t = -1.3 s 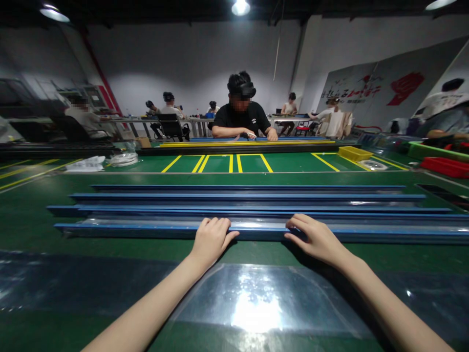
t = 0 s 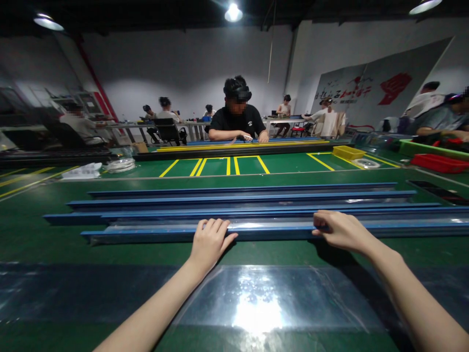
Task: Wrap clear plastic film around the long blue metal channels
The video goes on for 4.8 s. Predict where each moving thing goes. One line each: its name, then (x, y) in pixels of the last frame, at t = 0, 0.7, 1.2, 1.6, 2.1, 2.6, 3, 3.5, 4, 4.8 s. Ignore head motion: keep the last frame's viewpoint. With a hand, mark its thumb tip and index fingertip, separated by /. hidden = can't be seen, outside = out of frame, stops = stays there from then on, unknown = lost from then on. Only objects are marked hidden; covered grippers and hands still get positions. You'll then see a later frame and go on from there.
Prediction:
left hand: (236, 234)/(230, 225) (236, 234)/(229, 226) (236, 234)/(224, 235) (236, 234)/(223, 236) (235, 234)/(227, 230) (236, 234)/(225, 232) (236, 234)/(224, 233) (236, 233)/(224, 233) (236, 233)/(228, 229) (236, 233)/(226, 233)
right hand: (316, 229)/(319, 230) (286, 235)/(287, 232) (286, 233)/(283, 228) (286, 233)/(283, 228) (285, 234)/(283, 228) (285, 232)/(287, 231) (286, 231)/(288, 233) stops

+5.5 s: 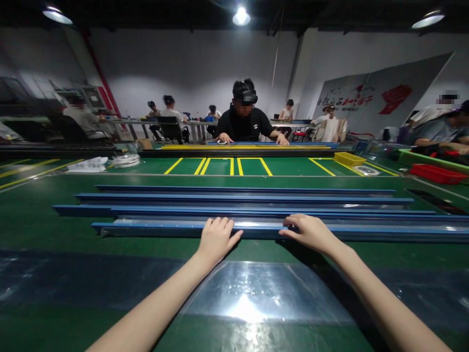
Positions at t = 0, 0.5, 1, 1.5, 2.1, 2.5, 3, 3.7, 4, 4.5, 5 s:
film-wrapped long blue metal channel: (281, 230) (280, 230) (283, 234) (285, 234) (286, 237) (284, 236) (275, 233) (262, 234) stops
left hand: (240, 231)/(231, 230) (239, 230)/(233, 227) (241, 233)/(240, 232) (244, 237)/(240, 232) (243, 236)/(236, 232) (221, 236)/(217, 230) (188, 236)/(183, 231) (173, 229)/(168, 229) (173, 228)/(169, 230) (166, 224)/(166, 225) (161, 222)/(160, 227)
right hand: (281, 230)/(286, 230) (262, 229)/(264, 232) (272, 231)/(273, 234) (296, 233)/(299, 236) (272, 238)/(276, 237) (249, 238)/(255, 237) (232, 238)/(239, 236) (206, 241)/(214, 234) stops

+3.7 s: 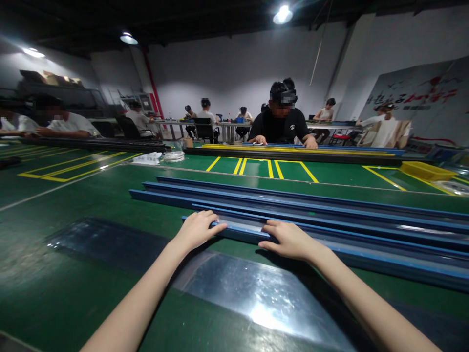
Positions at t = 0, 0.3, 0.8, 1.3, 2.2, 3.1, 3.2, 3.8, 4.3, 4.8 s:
film-wrapped long blue metal channel: (326, 249) (322, 249) (321, 247) (321, 247) (344, 255) (396, 266) (383, 262) (314, 251) (309, 244) (305, 231)
left hand: (225, 225)/(218, 225) (225, 225)/(218, 226) (219, 220)/(215, 220) (214, 217)/(210, 221) (230, 217)/(231, 219) (331, 234)/(323, 231) (325, 232)/(317, 232) (242, 218)/(241, 220) (232, 212)/(232, 208) (232, 205)/(230, 205)
right hand: (260, 244)/(264, 238) (262, 243)/(264, 239) (262, 242)/(265, 239) (262, 242)/(264, 238) (356, 233)/(354, 233) (363, 239)/(355, 236) (372, 241)/(362, 236) (406, 254)/(397, 253) (375, 239)/(368, 231) (364, 230)/(361, 227)

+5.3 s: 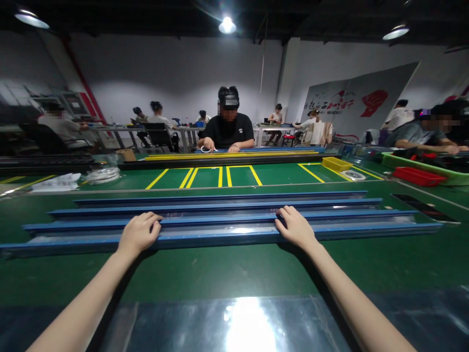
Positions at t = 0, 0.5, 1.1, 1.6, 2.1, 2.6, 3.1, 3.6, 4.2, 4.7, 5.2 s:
long blue metal channel: (230, 201) (230, 201) (230, 201) (235, 200) (235, 199) (236, 197) (237, 197) (240, 240) (234, 254) (224, 255) (192, 256)
left hand: (156, 223)/(161, 222) (157, 217)/(161, 217) (221, 198)/(220, 191) (235, 200)/(229, 192) (235, 193)/(229, 192) (234, 198)/(225, 187) (227, 204)/(216, 185) (227, 257)/(213, 225) (217, 272)/(206, 239) (200, 270)/(194, 240) (169, 262)/(171, 240)
right hand: (276, 220)/(277, 217) (270, 215)/(271, 214) (254, 200)/(253, 193) (246, 199)/(250, 194) (242, 194)/(251, 192) (245, 195)/(252, 188) (250, 199)/(260, 188) (255, 254)/(264, 229) (244, 269)/(254, 244) (247, 264)/(246, 235) (303, 241)/(302, 236)

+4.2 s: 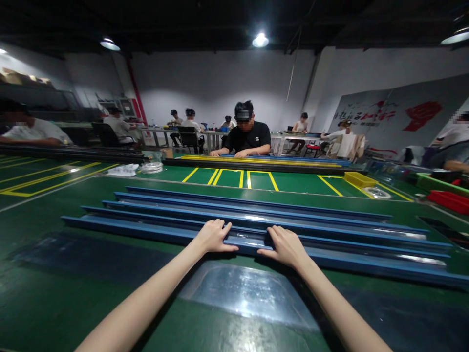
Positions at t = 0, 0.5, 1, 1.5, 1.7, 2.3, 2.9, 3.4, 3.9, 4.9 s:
long blue metal channel: (249, 243) (241, 241) (216, 236) (189, 232) (187, 233) (179, 232) (182, 233) (181, 233) (182, 232) (175, 234)
left hand: (237, 249)/(230, 225) (225, 245)/(220, 224) (203, 235)/(203, 221) (257, 234)/(256, 230) (250, 233)/(249, 232) (230, 230)/(232, 227) stops
right hand: (258, 250)/(268, 235) (261, 247)/(262, 227) (311, 240)/(311, 238) (273, 235)/(273, 237) (261, 234)/(264, 236) (302, 235)/(303, 244) (304, 236)/(303, 242) stops

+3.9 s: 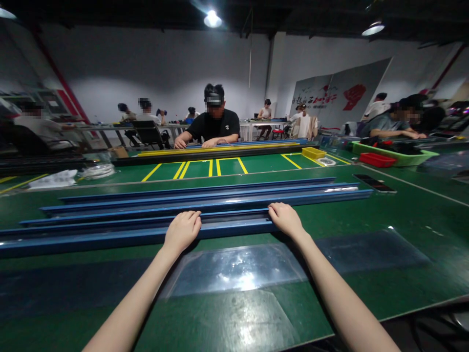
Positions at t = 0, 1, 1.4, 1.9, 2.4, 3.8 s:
long blue metal channel: (141, 233) (133, 236) (134, 235) (136, 234) (137, 234) (157, 229)
left hand: (199, 218)/(201, 214) (200, 219)/(201, 214) (199, 219)/(202, 215) (199, 219)/(202, 214) (200, 222)/(204, 218) (213, 267)/(211, 248)
right hand: (270, 208)/(269, 213) (271, 208)/(269, 213) (270, 208)/(270, 213) (270, 209)/(270, 214) (270, 209)/(268, 207) (286, 217)/(281, 210)

